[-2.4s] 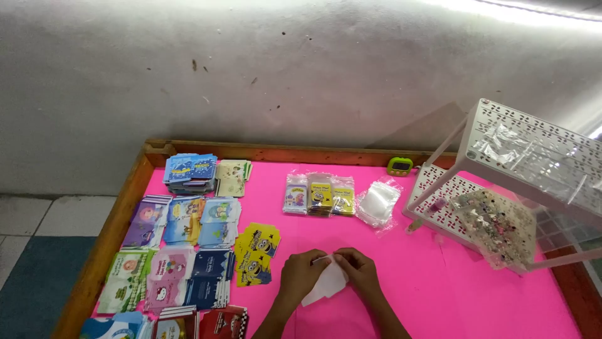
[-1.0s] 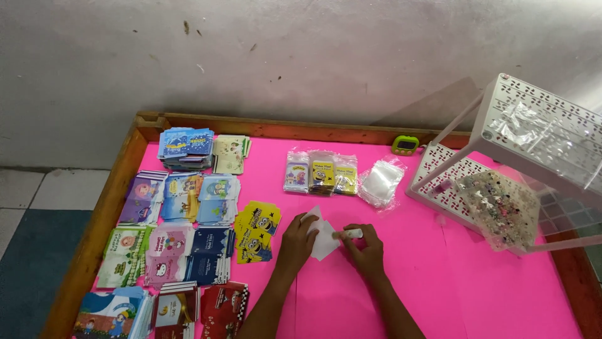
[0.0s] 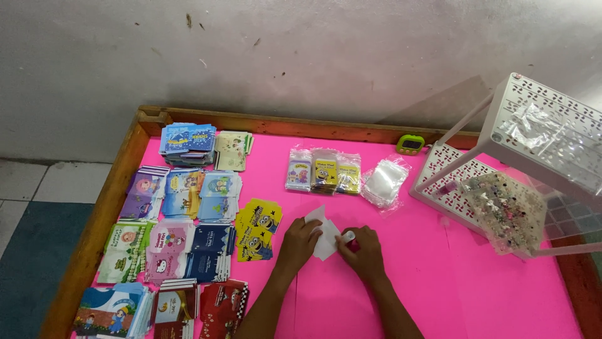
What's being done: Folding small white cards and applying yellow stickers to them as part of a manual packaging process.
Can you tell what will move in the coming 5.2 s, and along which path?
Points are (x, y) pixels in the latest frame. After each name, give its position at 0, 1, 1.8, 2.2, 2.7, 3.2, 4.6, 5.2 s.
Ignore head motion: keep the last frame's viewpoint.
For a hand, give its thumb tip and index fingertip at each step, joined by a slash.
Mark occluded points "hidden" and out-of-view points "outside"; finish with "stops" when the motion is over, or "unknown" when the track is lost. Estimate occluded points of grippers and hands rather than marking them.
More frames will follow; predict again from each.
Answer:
yellow cartoon envelope card with white back: (323, 234) (326, 238) (324, 230) (326, 235) (327, 237) (328, 237) (328, 236) (335, 236)
glue stick: (346, 238) (349, 243) (330, 252) (354, 228) (359, 229) (352, 229) (411, 217) (415, 212)
left hand: (318, 233)/(320, 223) (322, 236)/(324, 227) (320, 233)/(319, 220) (322, 237)/(322, 223) (325, 237)/(325, 225) (325, 236)/(326, 225) (334, 240)/(330, 224) (336, 260)/(342, 250)
right hand: (338, 241)/(343, 235) (342, 246)/(346, 242) (323, 258)/(324, 251) (346, 231)/(353, 221) (352, 231)/(358, 219) (346, 234)/(348, 222) (404, 216)/(416, 212) (405, 217)/(441, 212)

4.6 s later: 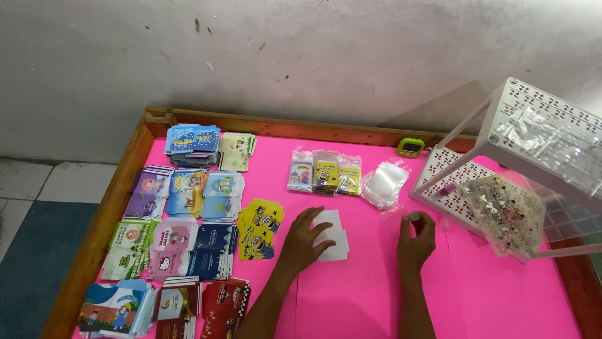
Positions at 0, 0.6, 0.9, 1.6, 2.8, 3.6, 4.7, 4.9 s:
left hand: (335, 239)/(331, 224) (337, 259)/(343, 249) (338, 254)/(334, 249) (321, 250)/(318, 251) (322, 252)/(317, 251) (324, 251)/(327, 249) (317, 250)/(331, 251) (318, 251)/(332, 250)
right hand: (405, 216)/(417, 212) (406, 218)/(442, 212) (347, 248)/(348, 242) (340, 252)/(343, 250) (338, 248)/(344, 249) (350, 242)/(354, 241) stops

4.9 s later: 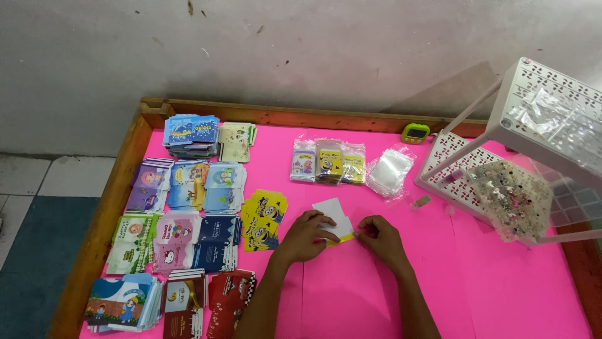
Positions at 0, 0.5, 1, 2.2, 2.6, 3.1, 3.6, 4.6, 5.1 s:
right hand: (358, 236)/(361, 228) (337, 244)/(340, 250) (334, 248)/(342, 251) (356, 242)/(362, 247) (357, 240)/(364, 243) (336, 248)/(342, 250) (357, 240)/(364, 243) (359, 240)/(367, 243) (334, 247)/(343, 250)

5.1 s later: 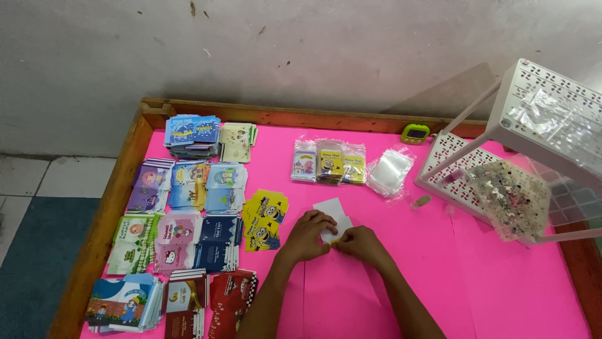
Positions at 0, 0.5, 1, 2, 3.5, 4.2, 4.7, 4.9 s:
yellow cartoon envelope card with white back: (332, 221) (333, 222) (333, 222) (335, 220) (334, 241) (329, 248) stops
left hand: (328, 247)/(334, 234) (328, 247)/(334, 234) (329, 247)/(334, 234) (331, 244)/(340, 230) (335, 229)/(336, 219) (333, 232)/(334, 230) stops
right hand: (336, 248)/(345, 250) (361, 237)/(368, 240) (348, 242)/(355, 244) (365, 234)/(371, 237) (350, 230)/(348, 224) (355, 230)/(347, 223) (347, 235)/(345, 231) (347, 235)/(345, 232)

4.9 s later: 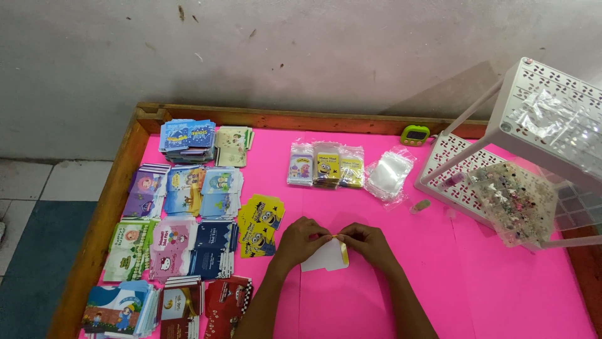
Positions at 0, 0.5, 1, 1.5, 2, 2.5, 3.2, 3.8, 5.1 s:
left hand: (326, 237)/(327, 236) (326, 239)/(327, 238) (326, 238)/(327, 239) (328, 234)/(328, 228) (319, 251)/(324, 233) (319, 256)/(325, 235) (317, 255)/(323, 230) (325, 255)/(323, 232) (331, 258)/(324, 233)
right hand: (341, 239)/(340, 237) (343, 236)/(341, 235) (343, 237)/(340, 235) (343, 238)/(343, 235) (342, 234)/(344, 229) (331, 233)/(338, 239) (348, 234)/(353, 241) (334, 232)/(341, 237) (342, 235)/(348, 241)

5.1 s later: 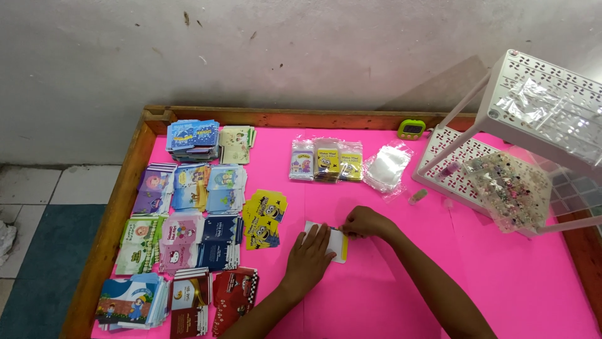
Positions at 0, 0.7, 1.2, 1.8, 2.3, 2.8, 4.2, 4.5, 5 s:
yellow cartoon envelope card with white back: (325, 242) (326, 244) (325, 207) (319, 215) (330, 221) (323, 224) (336, 223) stops
left hand: (333, 254)/(326, 229) (332, 255)/(328, 230) (337, 235)/(297, 210) (321, 228)/(292, 209) (324, 227)/(317, 214) (304, 221)/(311, 207) (327, 231)/(325, 227) (327, 230)/(326, 227) (325, 230)/(321, 229)
right hand: (344, 230)/(350, 236) (344, 238)/(349, 237) (343, 229)/(342, 221) (336, 244)/(334, 225) (345, 227)/(343, 224) (344, 234)/(340, 221) stops

